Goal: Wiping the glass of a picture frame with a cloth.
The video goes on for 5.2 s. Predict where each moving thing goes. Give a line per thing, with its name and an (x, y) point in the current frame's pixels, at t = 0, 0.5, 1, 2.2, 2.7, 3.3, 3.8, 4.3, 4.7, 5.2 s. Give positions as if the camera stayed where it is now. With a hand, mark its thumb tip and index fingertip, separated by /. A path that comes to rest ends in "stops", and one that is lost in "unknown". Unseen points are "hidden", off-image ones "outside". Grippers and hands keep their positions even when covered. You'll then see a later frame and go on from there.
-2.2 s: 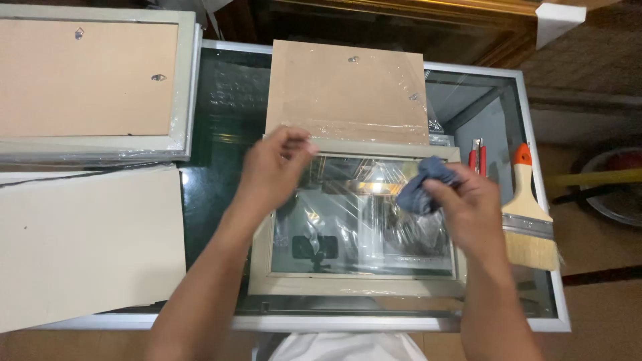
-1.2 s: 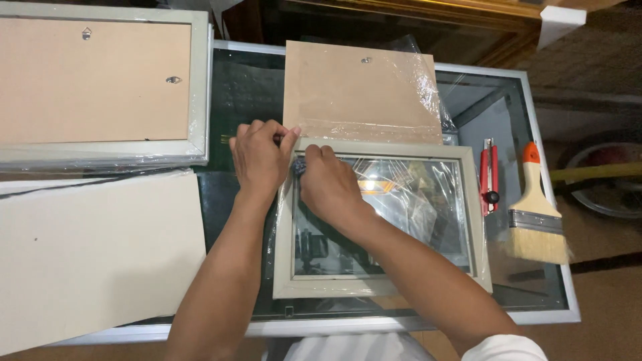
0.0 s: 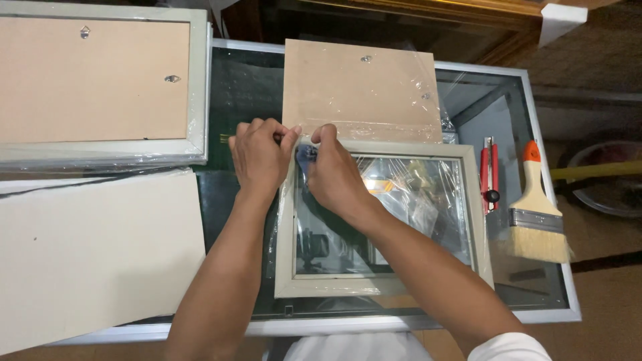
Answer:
small blue cloth: (306, 157) (313, 154) (313, 153) (375, 178) (408, 190) (456, 222) (332, 227) (319, 158) (454, 164) (456, 233)
left hand: (299, 132)/(286, 139) (300, 134)/(287, 139) (300, 133)/(288, 138) (306, 139)/(293, 138) (309, 138)/(294, 140) (306, 138)/(294, 138) (309, 137)/(301, 135) stops
right hand: (315, 167)/(316, 141) (304, 179)/(304, 153) (288, 207)/(312, 158) (342, 233)/(371, 186) (370, 239)/(400, 195) (424, 265)/(454, 230) (321, 303)/(330, 238) (311, 209)/(316, 164) (431, 191)/(451, 167) (470, 274)/(456, 243)

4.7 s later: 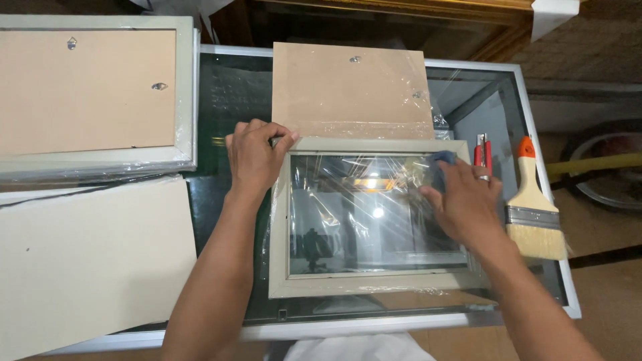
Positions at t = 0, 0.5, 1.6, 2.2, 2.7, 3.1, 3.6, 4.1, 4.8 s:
small blue cloth: (444, 161) (448, 231) (445, 217) (403, 185) (312, 174) (297, 197) (359, 204) (331, 193) (308, 153)
left hand: (293, 137)/(289, 139) (293, 135)/(287, 140) (293, 137)/(288, 140) (293, 139)/(286, 141) (295, 140)/(289, 142) (293, 138)/(288, 143) (283, 122)/(282, 125) (338, 192)/(331, 195) (316, 168)/(307, 163)
right hand: (422, 190)/(442, 165) (463, 273)/(448, 241) (446, 231)/(454, 204) (410, 201)/(409, 180) (323, 186)/(318, 168) (312, 201)/(302, 193) (360, 208)/(360, 183) (378, 191)/(376, 160) (449, 147)/(453, 136)

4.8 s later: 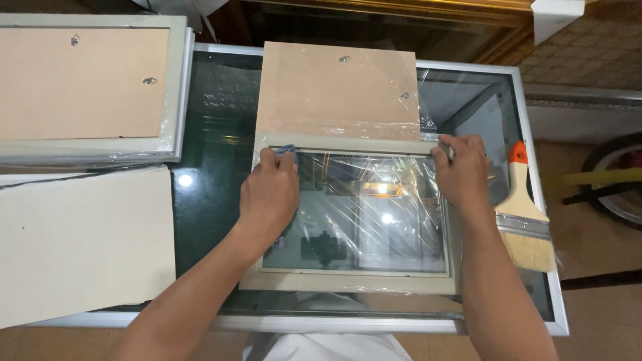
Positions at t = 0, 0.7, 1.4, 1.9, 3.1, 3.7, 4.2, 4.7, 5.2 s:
small blue cloth: (286, 152) (394, 159) (435, 173) (426, 251) (412, 238) (355, 225) (353, 222) (375, 211) (369, 185)
left hand: (293, 168)/(285, 162) (394, 177)/(393, 163) (421, 185)/(424, 186) (412, 249)/(427, 258) (407, 240)/(412, 239) (356, 212)/(359, 217) (353, 211)/(350, 217) (378, 196)/(376, 207) (350, 186)/(356, 186)
right hand: (434, 153)/(440, 141) (451, 151)/(439, 139) (452, 149)/(442, 140) (440, 146)/(442, 140) stops

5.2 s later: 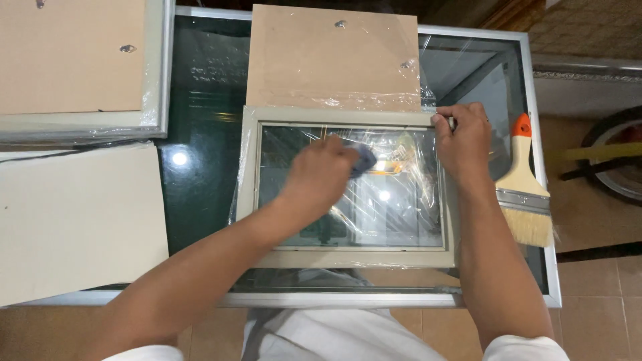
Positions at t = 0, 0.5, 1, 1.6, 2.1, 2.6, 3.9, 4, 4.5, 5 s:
small blue cloth: (361, 159) (387, 134) (436, 137) (414, 143) (277, 136) (416, 144) (389, 176) (323, 173) (417, 196) (258, 187)
left hand: (342, 161)/(348, 161) (379, 152)/(376, 150) (428, 156)/(426, 145) (257, 110)/(256, 108) (259, 110)/(259, 109) (265, 111)/(262, 111) (254, 106)/(255, 103) stops
right hand: (437, 119)/(438, 113) (437, 121)/(438, 115) (454, 123)/(437, 114) (380, 171)/(408, 142) (250, 205)/(275, 149) (377, 181)/(412, 149) (354, 230)/(379, 186) (289, 241)/(313, 180) (381, 238)/(412, 197) (227, 266)/(254, 202)

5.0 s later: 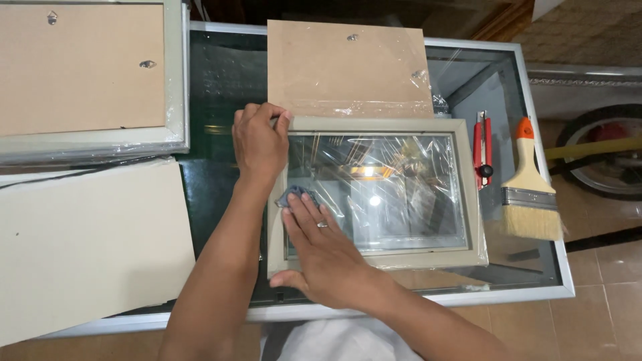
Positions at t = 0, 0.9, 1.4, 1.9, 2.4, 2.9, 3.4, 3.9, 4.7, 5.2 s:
small blue cloth: (295, 198) (321, 175) (402, 167) (289, 141) (288, 229) (308, 158) (438, 167) (305, 173) (301, 184) (446, 195)
left hand: (285, 116)/(283, 116) (288, 118)/(287, 121) (288, 118)/(285, 119) (270, 112)/(276, 108) (277, 117)/(278, 113) (292, 119)/(280, 121) stops
right hand: (272, 278)/(290, 212) (295, 231)/(321, 180) (397, 198)/(391, 177) (294, 155)/(287, 144) (305, 251)/(286, 234) (321, 162)/(306, 154) (443, 172)/(435, 160) (289, 223)/(304, 176) (278, 264)/(294, 196) (404, 240)/(437, 196)

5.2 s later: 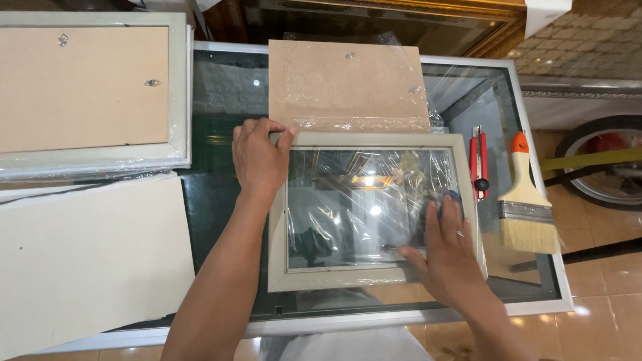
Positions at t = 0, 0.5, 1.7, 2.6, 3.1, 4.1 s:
small blue cloth: (444, 205) (301, 160) (443, 161) (435, 217) (298, 213) (378, 184)
left hand: (290, 132)/(280, 135) (283, 126)/(281, 135) (300, 137)/(285, 133) (303, 137)/(287, 133) (301, 135)/(287, 130) (383, 213)/(380, 194)
right hand: (403, 250)/(436, 205) (278, 227)/(292, 170) (413, 196)/(432, 162) (409, 275)/(426, 224) (310, 256)/(294, 228) (386, 174)/(382, 164)

